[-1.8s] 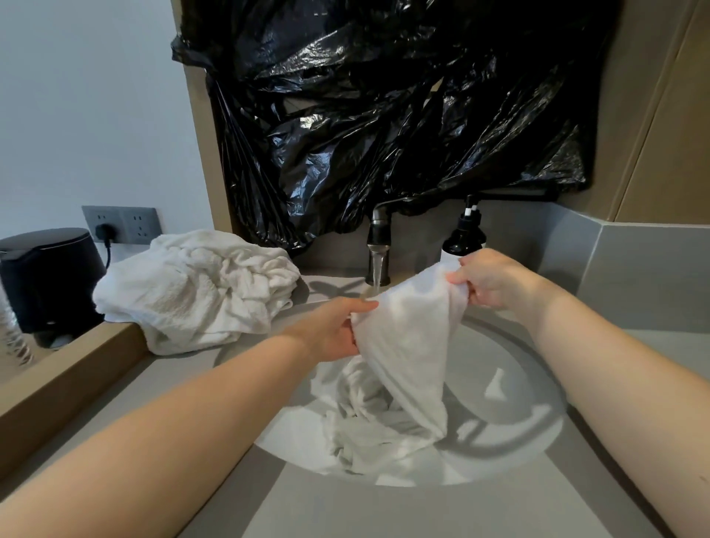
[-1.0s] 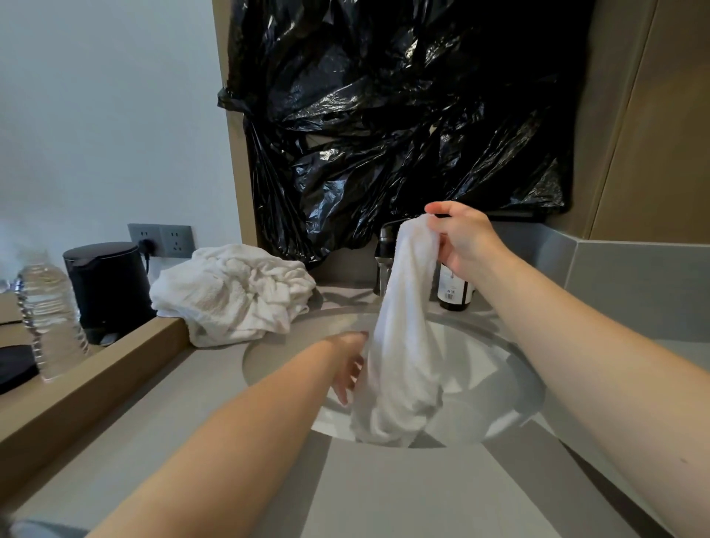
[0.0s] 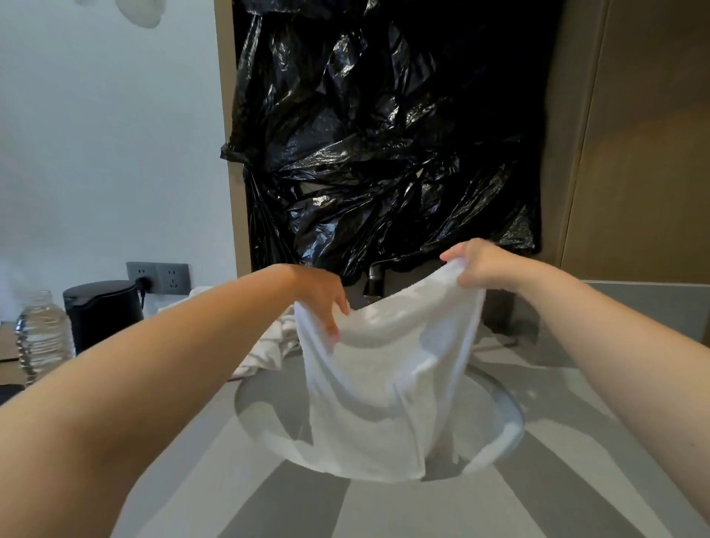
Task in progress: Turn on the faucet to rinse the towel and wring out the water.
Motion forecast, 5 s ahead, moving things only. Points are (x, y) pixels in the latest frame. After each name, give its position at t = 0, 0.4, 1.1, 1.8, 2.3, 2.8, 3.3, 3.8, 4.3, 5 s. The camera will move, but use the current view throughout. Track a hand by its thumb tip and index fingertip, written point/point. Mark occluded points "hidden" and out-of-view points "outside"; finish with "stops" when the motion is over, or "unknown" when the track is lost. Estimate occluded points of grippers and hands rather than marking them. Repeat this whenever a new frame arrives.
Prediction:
white hand towel: (386, 377) (394, 360) (379, 353) (362, 361) (366, 363) (358, 352) (343, 383) (356, 395) (351, 392) (348, 357)
left hand: (342, 337)/(346, 312) (358, 268)/(350, 265) (394, 332)/(384, 284) (368, 370)/(376, 351) (361, 364)/(360, 348) (353, 362)/(356, 349) (364, 355)/(362, 365) (377, 349)/(378, 367) (366, 337)/(378, 363) (347, 325)/(354, 338)
right hand: (462, 276)/(440, 266) (440, 250)/(447, 254) (371, 260)/(373, 253) (467, 316)/(442, 311) (403, 361)/(397, 379) (395, 345)/(373, 370) (375, 374)/(372, 354) (379, 349)/(386, 333) (377, 372)/(386, 355) (389, 332)/(359, 368)

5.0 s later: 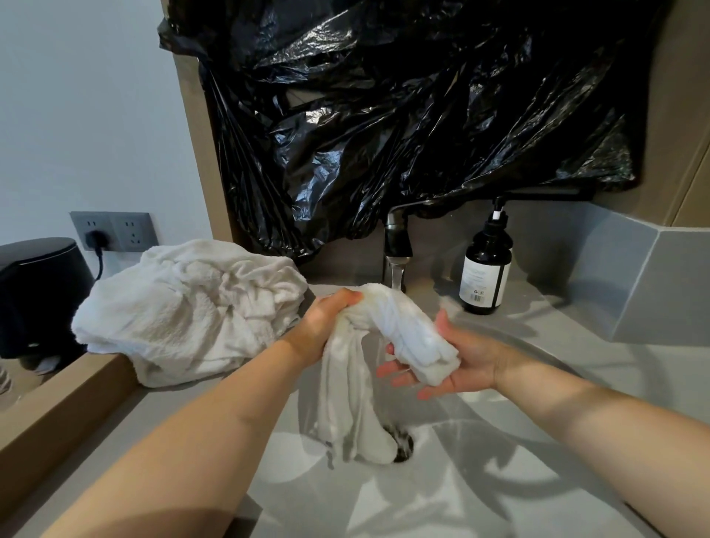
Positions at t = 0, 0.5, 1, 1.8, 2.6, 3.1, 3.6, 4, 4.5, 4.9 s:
white hand towel: (366, 338) (361, 365) (377, 375) (380, 375) (388, 354) (400, 332) (396, 324) (403, 316) (397, 314) (398, 313)
left hand: (363, 296)/(371, 309) (373, 292)/(380, 308) (389, 302)/(399, 335) (400, 315)/(407, 348) (349, 284)/(375, 302) (389, 294)/(380, 299) (379, 298)/(368, 297) (413, 282)/(381, 297) (379, 280)/(382, 282) (368, 271)/(370, 267)
right hand: (427, 310)/(380, 353) (410, 326)/(414, 317) (427, 327)/(442, 304) (415, 351)/(427, 330) (399, 319)/(370, 361) (391, 371)/(396, 360) (396, 343)/(403, 322) (405, 331)/(417, 308) (441, 294)/(412, 326) (436, 292)/(391, 339)

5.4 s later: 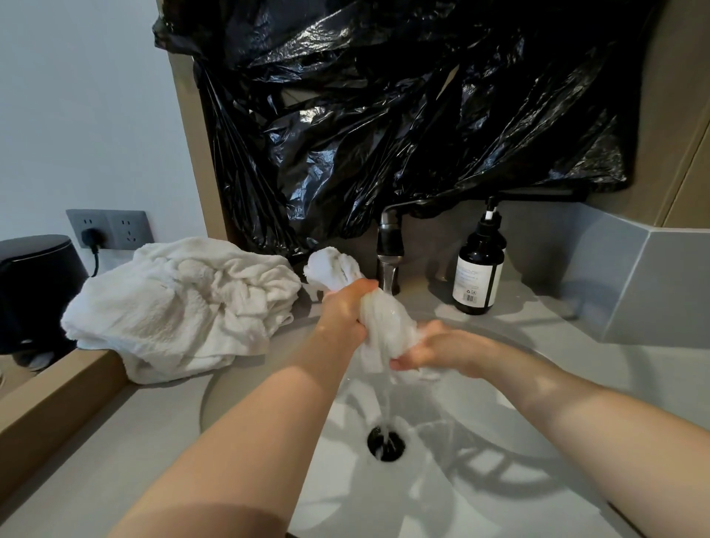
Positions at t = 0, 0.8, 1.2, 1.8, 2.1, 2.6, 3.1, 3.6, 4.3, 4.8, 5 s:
white hand towel: (380, 319) (388, 321) (389, 319) (385, 317) (382, 313) (384, 320) (383, 325) (339, 353) (348, 343) (393, 352) (404, 344)
left hand: (382, 287)/(374, 289) (394, 276)/(374, 293) (379, 285)/(381, 285) (378, 277)/(380, 274) (381, 281)/(377, 287) (376, 295)/(362, 290) (379, 296)/(357, 298) (365, 343)/(367, 315) (350, 365)/(362, 340) (356, 375)/(390, 355) (371, 366)/(405, 345)
right hand: (385, 365)/(390, 352) (397, 345)/(414, 327) (434, 286)/(401, 325) (413, 332)/(370, 339) (382, 361)/(387, 339) (391, 340)/(394, 314) (389, 357)/(392, 328) (432, 249)/(429, 251) (428, 236)/(417, 243) (442, 295)/(424, 319) (393, 379)/(370, 387)

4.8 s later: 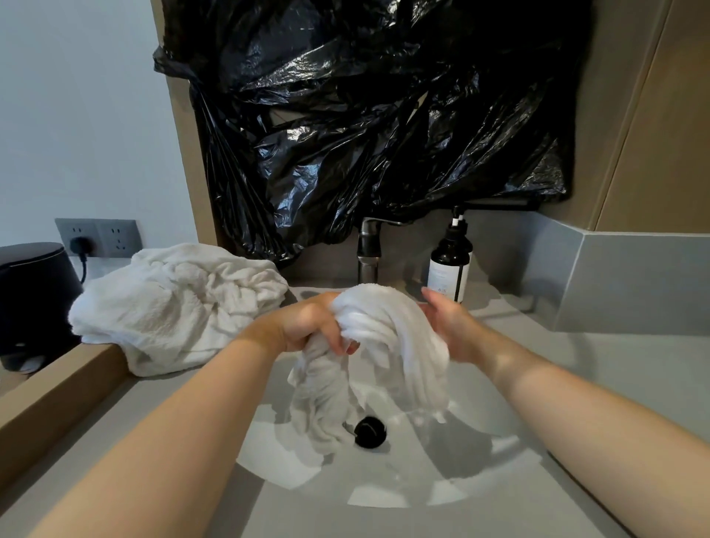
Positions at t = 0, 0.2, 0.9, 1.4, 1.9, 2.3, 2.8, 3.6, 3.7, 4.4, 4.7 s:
white hand towel: (372, 338) (380, 330) (347, 356) (354, 378) (375, 343) (376, 312) (377, 336) (351, 387) (355, 387) (391, 334) (387, 335)
left hand: (339, 360)/(368, 341) (352, 350)/(382, 332) (352, 372)/(361, 358) (382, 374)/(404, 375) (407, 337)/(409, 330) (365, 344)/(371, 326) (372, 358)/(372, 330) (391, 338)/(388, 375) (392, 339)/(390, 376) (387, 360)/(377, 331) (370, 354)/(371, 324)
right hand: (415, 292)/(400, 313) (373, 366)/(353, 373) (402, 349)/(403, 326) (425, 325)/(426, 316) (408, 290)/(422, 277) (437, 259)/(406, 308) (416, 374)/(402, 355) (416, 346)/(413, 325) (418, 347)/(415, 325) (443, 280)/(415, 331) (418, 300)/(382, 351)

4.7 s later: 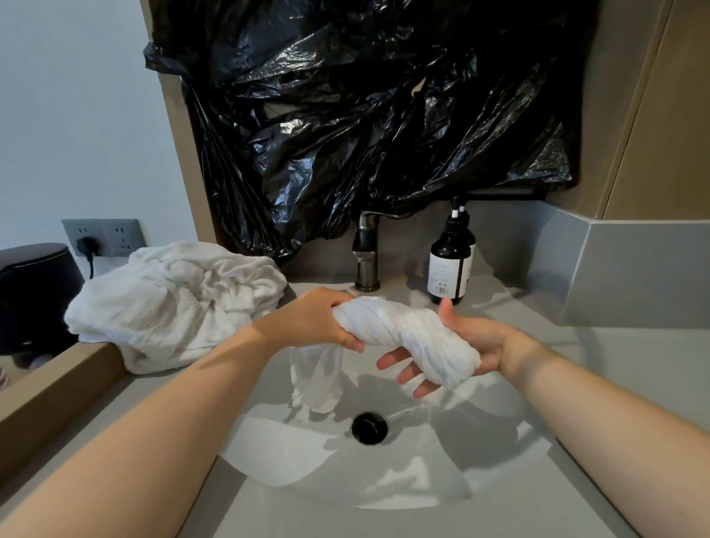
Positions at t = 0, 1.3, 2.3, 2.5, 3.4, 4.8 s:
white hand towel: (383, 331) (356, 376) (363, 371) (358, 371) (363, 373) (355, 292)
left hand: (365, 350)/(366, 319) (390, 343)/(392, 360) (387, 367)/(394, 359) (383, 359)/(392, 359) (392, 351)/(393, 357) (360, 262)/(355, 264)
right hand: (413, 295)/(377, 347) (426, 312)/(418, 298) (419, 296)/(427, 287) (414, 307)/(420, 289) (408, 299)/(418, 294) (363, 338)/(371, 334)

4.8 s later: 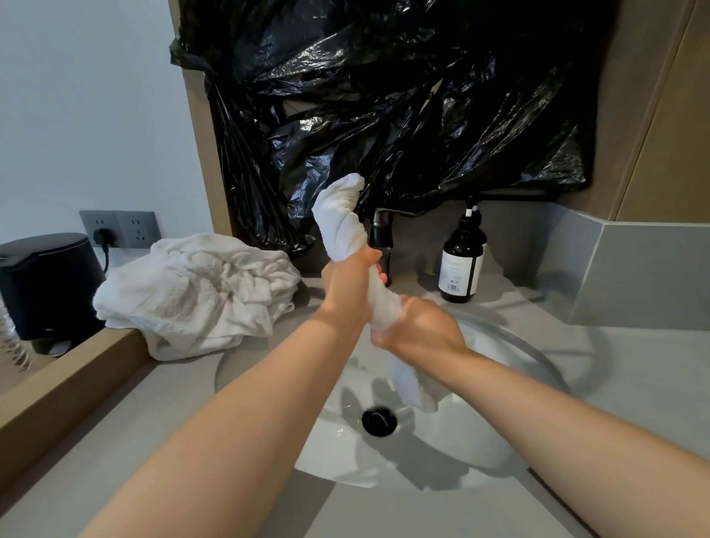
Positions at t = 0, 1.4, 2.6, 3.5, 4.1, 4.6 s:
white hand towel: (372, 286) (381, 258) (369, 264) (390, 265) (382, 270) (368, 265)
left hand: (377, 258)/(372, 259) (391, 231)/(373, 216) (374, 243)/(363, 239) (392, 231)/(394, 228) (379, 234)/(384, 231) (376, 232)/(367, 232)
right hand: (380, 331)/(387, 328) (450, 236)/(405, 277) (398, 320)/(400, 317) (405, 316)/(408, 311) (416, 271)/(353, 337) (392, 340)/(386, 314)

